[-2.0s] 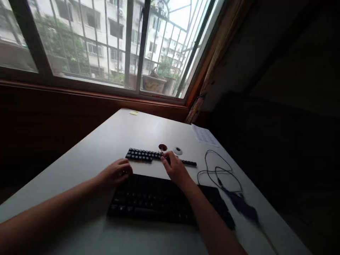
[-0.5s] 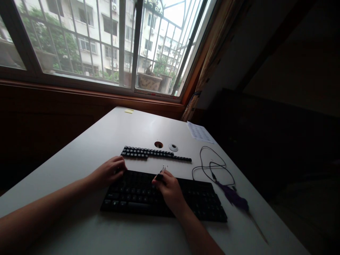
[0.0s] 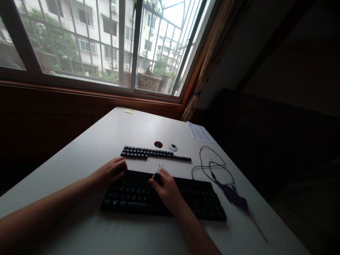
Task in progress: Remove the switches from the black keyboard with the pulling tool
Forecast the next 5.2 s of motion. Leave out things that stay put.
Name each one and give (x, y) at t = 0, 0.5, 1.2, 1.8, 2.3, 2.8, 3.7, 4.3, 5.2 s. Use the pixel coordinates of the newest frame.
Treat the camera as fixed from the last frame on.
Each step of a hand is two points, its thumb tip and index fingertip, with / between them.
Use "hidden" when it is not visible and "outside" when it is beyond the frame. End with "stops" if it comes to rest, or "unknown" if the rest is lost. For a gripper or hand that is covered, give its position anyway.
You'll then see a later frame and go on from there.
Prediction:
wire keycap puller with black handle: (157, 176) (157, 179) (158, 179) (154, 181) (164, 174) (164, 174) (155, 181) (155, 185) (160, 182)
black keycap: hidden hidden hidden hidden hidden hidden hidden (140, 187) (136, 176)
left hand: (123, 171)/(125, 172) (124, 172)/(127, 172) (125, 172)/(128, 172) (125, 171)/(128, 172) (125, 172)/(129, 172) (124, 169)/(128, 170) (137, 186)/(142, 179) (136, 188)/(139, 179) (134, 179)/(133, 174)
right hand: (151, 181)/(154, 184) (152, 182)/(154, 188) (152, 182)/(152, 186) (150, 183)/(150, 187) (156, 177)/(155, 182) (155, 177)/(155, 179) (145, 186)/(145, 185) (142, 189)/(144, 188) (152, 181)/(147, 177)

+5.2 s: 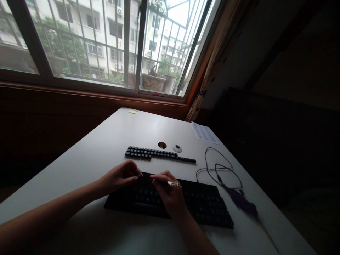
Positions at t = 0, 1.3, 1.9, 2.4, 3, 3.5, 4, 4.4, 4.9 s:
wire keycap puller with black handle: (164, 183) (154, 198) (149, 201) (166, 168) (158, 160) (162, 166) (159, 166) (158, 164) (156, 165)
black keycap: (140, 176) (141, 184) (142, 186) hidden hidden (155, 161) (153, 158) stops
left hand: (138, 179)/(137, 174) (139, 187)/(139, 184) (139, 188)/(141, 186) (134, 186)/(137, 188) stops
right hand: (156, 182)/(151, 178) (153, 195)/(143, 187) (148, 192)/(144, 186) (162, 168)/(161, 166) (157, 163)/(156, 160) (163, 166)/(156, 159) (161, 168)/(154, 158) (160, 167)/(153, 155) (158, 169)/(151, 156)

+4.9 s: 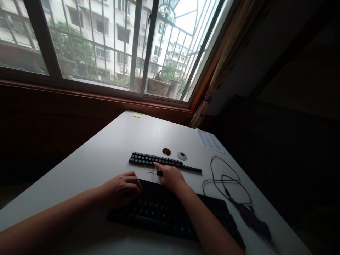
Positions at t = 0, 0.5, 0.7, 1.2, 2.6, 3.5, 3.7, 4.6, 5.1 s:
wire keycap puller with black handle: (159, 173) (160, 173) (162, 173) (162, 173) (161, 173) (158, 165) stops
right hand: (162, 177)/(155, 162) (162, 176)/(155, 162) (164, 176)/(157, 162) (164, 176)/(158, 163) (163, 177)/(156, 162) (156, 167)/(155, 162) stops

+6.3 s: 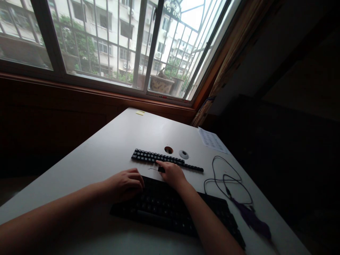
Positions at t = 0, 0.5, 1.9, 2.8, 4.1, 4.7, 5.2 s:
wire keycap puller with black handle: (160, 169) (160, 168) (164, 170) (164, 170) (172, 188) (175, 189) (181, 185)
right hand: (162, 173)/(156, 161) (161, 172)/(155, 158) (166, 173)/(161, 161) (166, 173)/(161, 161) (168, 191)/(168, 192) (171, 192)/(171, 195) (175, 187)/(175, 191)

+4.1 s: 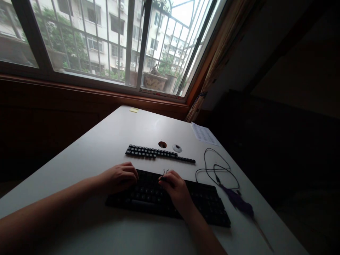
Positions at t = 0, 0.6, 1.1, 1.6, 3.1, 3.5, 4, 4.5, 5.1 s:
wire keycap puller with black handle: (165, 178) (169, 180) (173, 175) (175, 175) (184, 173) (186, 174) (189, 173) (189, 180) (178, 190)
black keycap: hidden hidden hidden hidden hidden (173, 184) (176, 179) (170, 179) (164, 179)
left hand: (135, 182)/(136, 186) (135, 182)/(136, 185) (135, 182)/(137, 184) (155, 176)/(156, 172) (161, 188)/(166, 173) (160, 186)/(166, 174) (161, 182)/(165, 173) (161, 178)/(164, 167) (161, 181)/(161, 168)
right hand: (162, 181)/(161, 182) (164, 182)/(164, 186) (167, 178)/(168, 181) (168, 179)/(168, 179) (176, 175)/(177, 178) (181, 174)/(181, 179) (183, 173)/(181, 173) (183, 177)/(180, 177) (168, 186)/(166, 179)

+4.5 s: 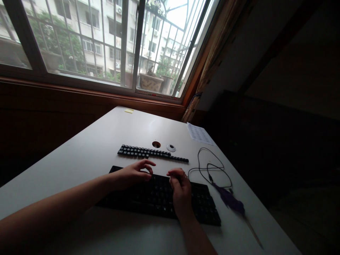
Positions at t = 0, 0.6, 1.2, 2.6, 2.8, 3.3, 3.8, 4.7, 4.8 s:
wire keycap puller with black handle: (179, 178) (168, 189) (169, 184) (160, 163) (158, 163) (156, 162) stops
black keycap: (161, 178) (154, 178) (157, 178) (153, 159) (153, 159) (151, 158) stops
left hand: (151, 177)/(156, 166) (151, 180)/(153, 167) (152, 176)/(150, 172) (152, 187)/(150, 184) stops
right hand: (173, 176)/(170, 176) (158, 185)/(156, 178) (163, 180)/(161, 176) (161, 164)/(154, 159) (159, 165)/(153, 159) (156, 164)/(150, 157) stops

